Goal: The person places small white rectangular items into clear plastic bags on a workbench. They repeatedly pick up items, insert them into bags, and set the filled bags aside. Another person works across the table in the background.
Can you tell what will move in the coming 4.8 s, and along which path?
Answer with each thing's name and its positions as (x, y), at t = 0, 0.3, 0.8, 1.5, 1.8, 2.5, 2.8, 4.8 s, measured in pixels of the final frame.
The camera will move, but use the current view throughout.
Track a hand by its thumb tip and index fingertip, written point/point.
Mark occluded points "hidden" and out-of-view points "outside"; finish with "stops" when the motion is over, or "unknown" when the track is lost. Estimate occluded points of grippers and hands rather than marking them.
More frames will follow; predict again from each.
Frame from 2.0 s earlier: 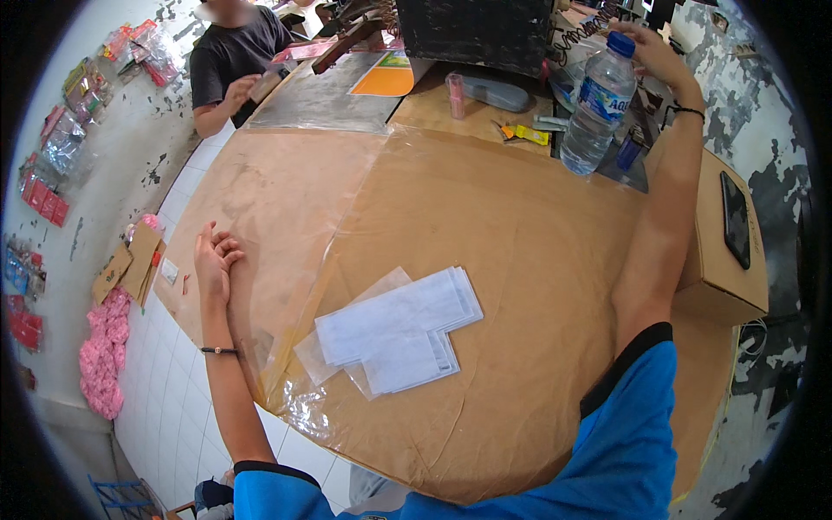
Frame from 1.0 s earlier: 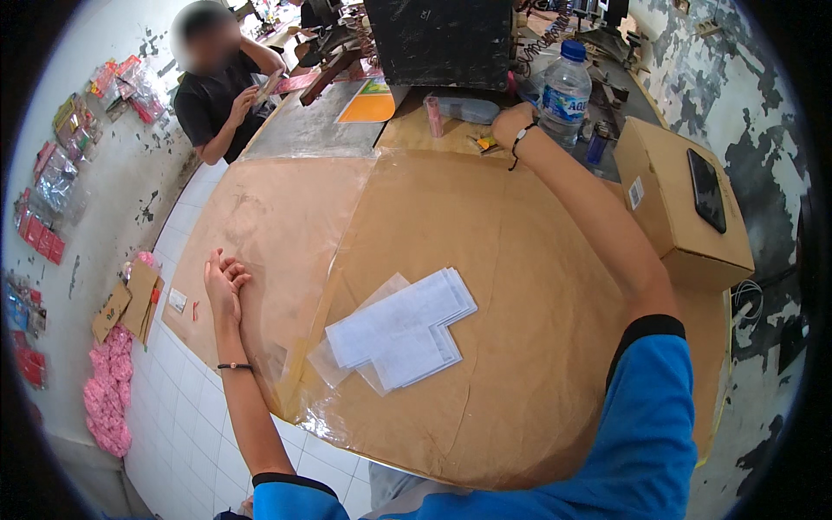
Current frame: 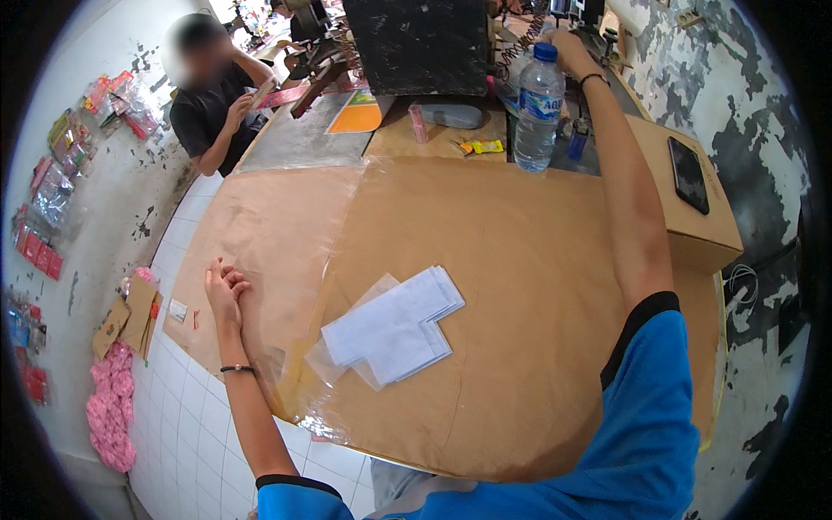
plastic bag of supplies: (517, 68) (514, 55) (507, 61) (519, 56) (534, 55) (522, 50) (522, 51) (663, 28)
right hand: (547, 54)/(546, 48) (548, 52)/(539, 44) (563, 70)/(555, 60) (570, 83)/(565, 76) (570, 84)/(575, 82) (560, 68)/(577, 73) (555, 67)/(570, 63) (697, 13)/(697, 6)

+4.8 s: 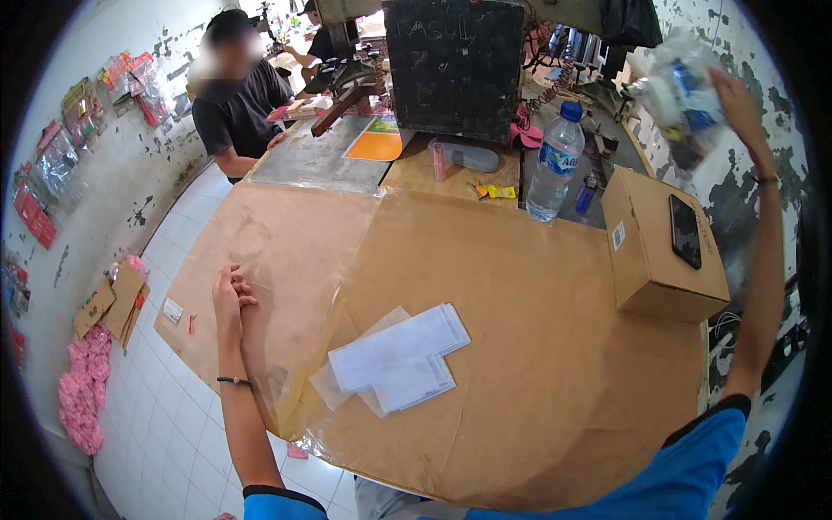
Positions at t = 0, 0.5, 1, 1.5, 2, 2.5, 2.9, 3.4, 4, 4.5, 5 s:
stack of T-shaped clear plastic sheets: (398, 357) (398, 357) (398, 357) (398, 357) (398, 357) (398, 357) (398, 357) (398, 357) (398, 357) (388, 344) (388, 305)
plastic bag of supplies: (681, 100) (729, 361) (667, 519) hidden hidden hidden hidden hidden hidden hidden hidden
left hand: (224, 263)/(239, 265) (223, 280)/(231, 280) (220, 311)/(226, 306) (217, 314)/(223, 310) (217, 313)/(225, 308) (217, 314)/(225, 311) (226, 317)/(232, 314) (228, 316)/(233, 312) (248, 323)/(245, 312) (354, 376)/(348, 310) (358, 330)/(361, 280)

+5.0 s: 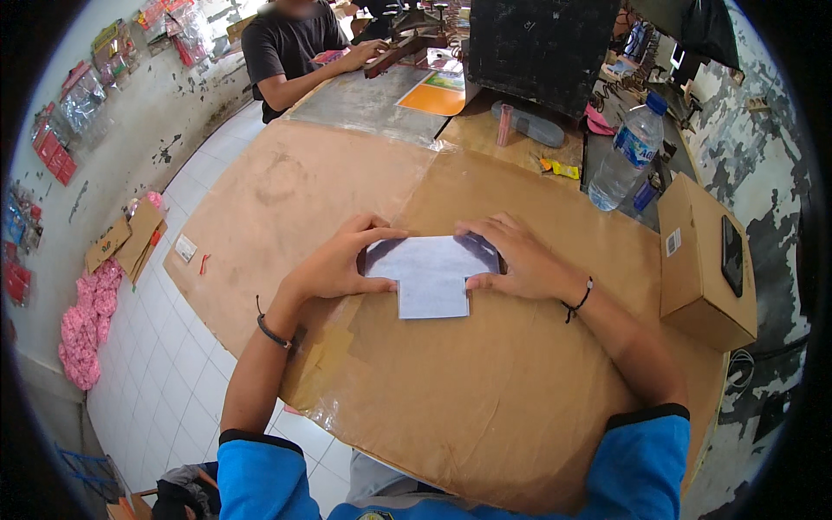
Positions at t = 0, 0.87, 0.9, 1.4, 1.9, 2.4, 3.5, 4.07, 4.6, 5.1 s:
stack of T-shaped clear plastic sheets: (432, 270) (435, 290) (435, 289) (435, 284) stops
left hand: (392, 293)/(404, 238) (393, 301)/(399, 257) (393, 303)/(400, 257) (383, 303)/(398, 249) (380, 293)/(388, 238) (381, 290)/(389, 238) (384, 295)/(396, 240) (390, 294)/(399, 246) (394, 294)/(399, 253) (390, 299)/(397, 260)
right hand: (468, 293)/(461, 230) (470, 311)/(453, 245) (470, 311)/(454, 246) (472, 306)/(460, 241) (469, 292)/(458, 235) (471, 284)/(460, 235) (468, 284)/(462, 245) (472, 265)/(472, 243) (485, 243)/(481, 240) (469, 254)/(464, 234)

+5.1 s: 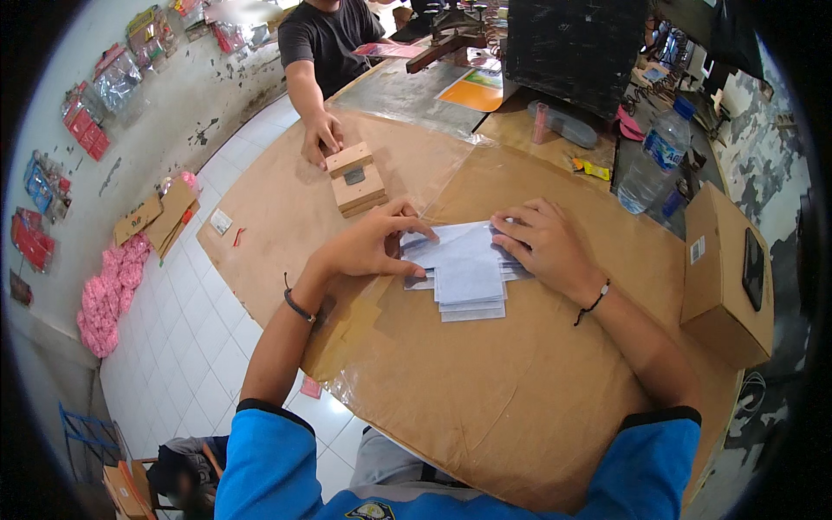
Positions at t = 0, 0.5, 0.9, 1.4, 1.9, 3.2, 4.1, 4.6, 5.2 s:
stack of T-shaped clear plastic sheets: (465, 263) (460, 266) (465, 269) (465, 268) (460, 265) (460, 265) (460, 265) (464, 268) (468, 280)
single clear plastic sheet: hidden hidden hidden hidden (375, 201) (367, 202) (371, 192) stops
left hand: (420, 280)/(430, 244) (432, 267)/(440, 223) (458, 261)/(465, 224) (432, 276)/(444, 243) (295, 165)/(372, 188) (323, 187)/(324, 206) (302, 175)/(309, 182) (411, 271)/(408, 210) (420, 306)/(421, 234)
right hand: (500, 242)/(496, 223) (493, 246)/(493, 233) (485, 246)/(489, 229) (487, 249)/(485, 240) (422, 167)/(439, 174) (391, 157)/(398, 173) (421, 139)/(432, 151) (516, 298)/(508, 227) (513, 292)/(502, 247)

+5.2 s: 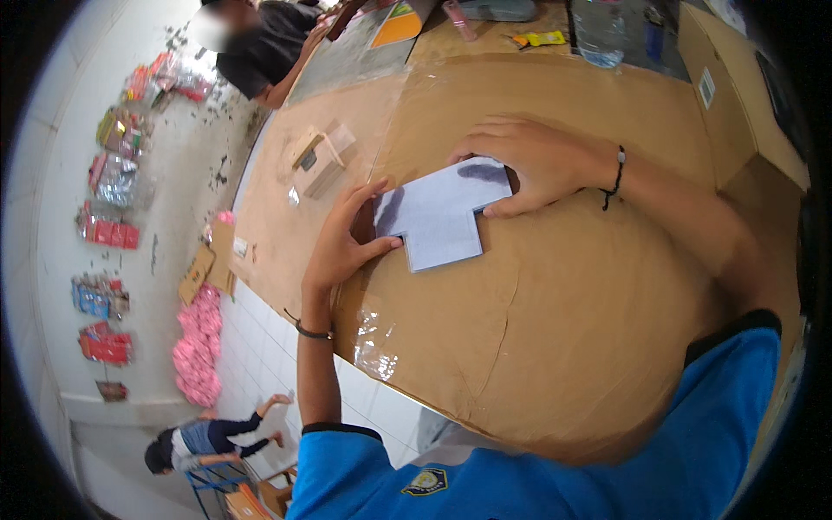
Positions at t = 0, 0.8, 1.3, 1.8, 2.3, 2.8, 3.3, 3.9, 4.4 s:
stack of T-shaped clear plastic sheets: (439, 211) (434, 229) (442, 235) (445, 224) (450, 226) (455, 228) (457, 228) (456, 223) (454, 220)
left hand: (406, 252)/(386, 182) (379, 245)/(383, 216) (389, 299)/(387, 187) (404, 252)/(400, 196) (387, 258)/(392, 204) (413, 257)/(406, 197) (389, 240)/(398, 205) (392, 238)/(396, 202) (417, 267)/(402, 195)
right hand: (492, 207)/(461, 163) (475, 194)/(466, 173) (512, 248)/(468, 177) (496, 220)/(475, 180) (495, 211)/(469, 170) (504, 220)/(474, 184) (515, 231)/(474, 170) (485, 167)/(471, 157) (501, 213)/(474, 160)

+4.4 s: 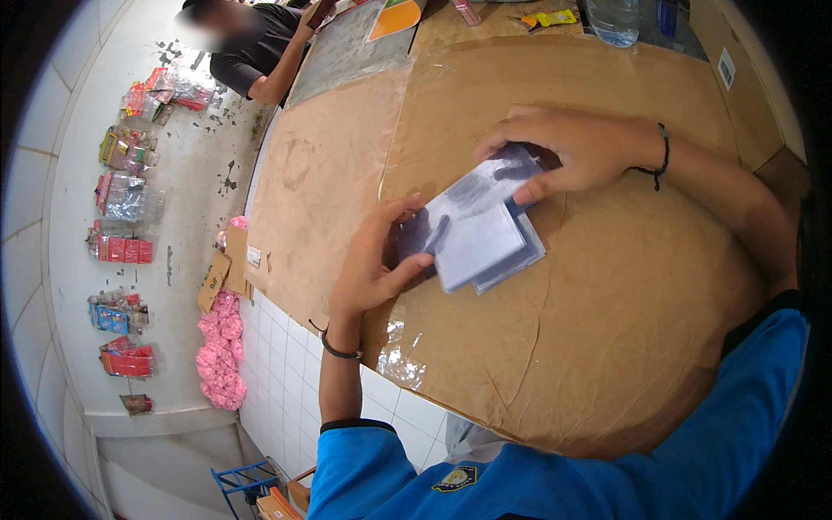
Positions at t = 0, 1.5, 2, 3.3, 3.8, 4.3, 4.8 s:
stack of T-shaped clear plastic sheets: (473, 221) (481, 216) (481, 215) (484, 213) (485, 213) (484, 211) (493, 195)
single clear plastic sheet: hidden hidden hidden hidden (488, 210) (490, 245) (490, 261)
left hand: (437, 273)/(415, 197) (440, 266)/(404, 182) (438, 264)/(410, 188) (442, 264)/(425, 198) (443, 263)/(430, 203) (443, 264)/(440, 212) (447, 267)/(447, 225)
right hand: (524, 212)/(489, 155) (529, 215)/(482, 158) (532, 212)/(483, 152) (526, 198)/(491, 151) (520, 183)/(523, 162) (494, 251)/(497, 218) (491, 266)/(461, 237)

